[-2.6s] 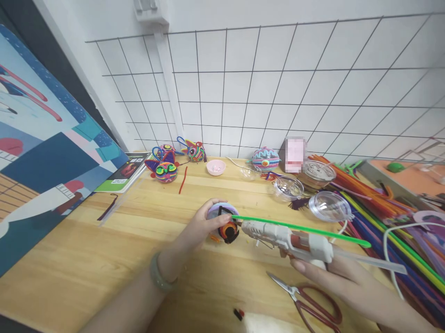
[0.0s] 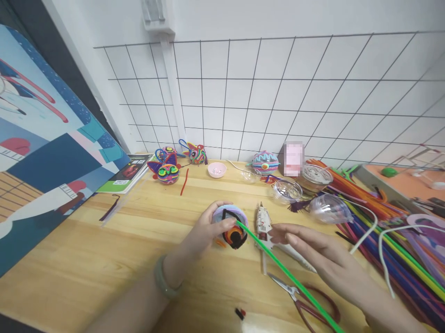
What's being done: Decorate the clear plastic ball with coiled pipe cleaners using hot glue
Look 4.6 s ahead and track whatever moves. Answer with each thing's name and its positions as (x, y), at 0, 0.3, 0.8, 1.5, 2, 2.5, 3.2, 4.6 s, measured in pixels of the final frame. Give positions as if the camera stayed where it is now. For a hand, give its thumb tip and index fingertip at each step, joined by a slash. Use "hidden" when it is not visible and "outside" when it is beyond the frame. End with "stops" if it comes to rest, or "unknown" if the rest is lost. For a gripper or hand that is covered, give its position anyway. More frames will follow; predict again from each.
green pipe cleaner: (289, 275) (263, 247) (243, 231) (239, 228) (238, 226) stops
left hand: (235, 220)/(231, 206) (239, 227)/(235, 209) (235, 225)/(236, 209) (227, 217)/(237, 210) stops
right hand: (285, 239)/(270, 231) (264, 256)/(248, 236) (265, 252)/(247, 239) (265, 256)/(246, 237) (263, 253)/(247, 238) (261, 252)/(244, 235) (262, 251)/(245, 234) (258, 251)/(245, 234)

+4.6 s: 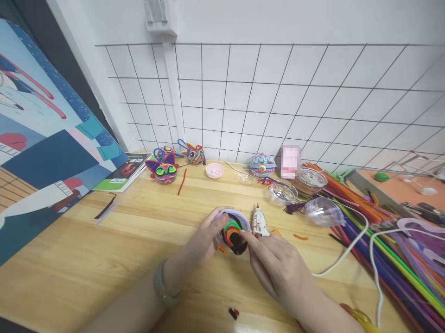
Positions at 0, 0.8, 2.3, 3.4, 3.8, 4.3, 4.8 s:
plastic ball decorated with pipe cleaners: (232, 231) (235, 230) (232, 233) (210, 211) (214, 214) (218, 218) (216, 219)
green pipe cleaner: (234, 225) (237, 224) (239, 233) (242, 216) (254, 221) (257, 232) (259, 228)
red-handled scissors: hidden hidden hidden (295, 302) (283, 303) (245, 252) (236, 245)
left hand: (229, 215)/(234, 213) (230, 227)/(235, 207) (237, 227)/(231, 210) (206, 197)/(209, 198) (211, 202)/(213, 201) (218, 207)/(216, 203) (219, 208)/(214, 203)
right hand: (253, 251)/(241, 234) (257, 250)/(244, 234) (252, 255)/(239, 240) (307, 292)/(299, 286) (287, 308)/(270, 291) (246, 262)/(241, 236) (237, 248)/(235, 227)

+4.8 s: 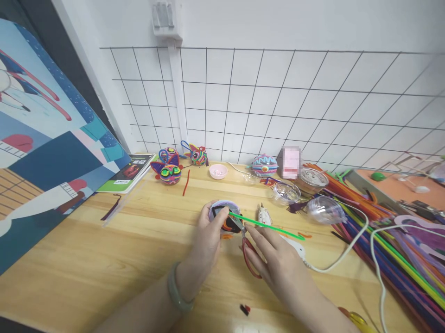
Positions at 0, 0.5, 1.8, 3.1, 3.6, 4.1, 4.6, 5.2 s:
plastic ball decorated with pipe cleaners: (225, 217) (229, 220) (231, 221) (230, 219) (234, 219) (244, 232) (246, 234) (248, 236)
green pipe cleaner: (268, 226) (272, 225) (274, 226) (251, 221) (273, 245) (331, 277) stops
red-handled scissors: (246, 242) (251, 239) (249, 242) (264, 249) (259, 291) (267, 298) stops
left hand: (228, 207)/(223, 203) (230, 208)/(227, 203) (234, 210)/(229, 204) (232, 208)/(226, 202) (234, 210)/(228, 202) (249, 225)/(244, 211) (250, 223)/(246, 215) (251, 228)/(246, 216)
right hand: (248, 245)/(244, 226) (254, 243)/(247, 227) (250, 240)/(248, 225) (262, 247)/(257, 233) (268, 301)/(260, 295) (263, 255)/(249, 236) (263, 256)/(250, 238) (265, 258)/(252, 241)

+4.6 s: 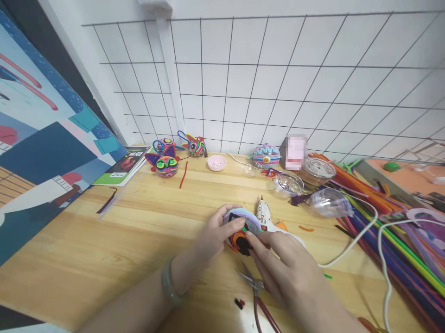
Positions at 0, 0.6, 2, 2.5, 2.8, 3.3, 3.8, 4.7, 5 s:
right hand: (259, 253)/(245, 235) (261, 256)/(247, 238) (261, 247)/(253, 232) (262, 246)/(255, 230) (261, 247)/(253, 231) (262, 246)/(256, 228) (263, 248)/(253, 227) (262, 252)/(249, 230) (261, 253)/(249, 229)

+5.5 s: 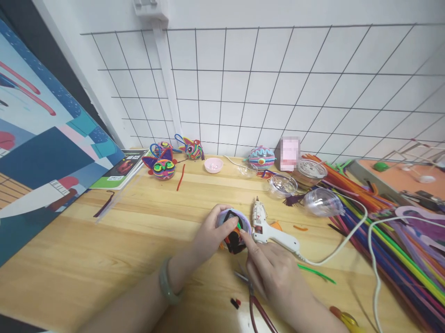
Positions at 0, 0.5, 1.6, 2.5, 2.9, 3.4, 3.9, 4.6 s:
plastic ball decorated with pipe cleaners: (234, 229) (235, 231) (237, 237) (234, 217) (233, 217) (232, 217) (229, 221) (230, 223)
left hand: (237, 218)/(235, 215) (228, 207)/(236, 211) (239, 214)/(239, 223) (240, 230)/(231, 200) (239, 227)/(231, 199) (238, 223)/(230, 198) (232, 210)/(233, 204) (234, 213)/(233, 207)
right hand: (253, 254)/(240, 231) (252, 254)/(241, 231) (258, 243)/(246, 224) (259, 249)/(246, 224) (258, 250)/(244, 223) (256, 250)/(242, 225) (249, 255)/(234, 225) (248, 258)/(233, 228)

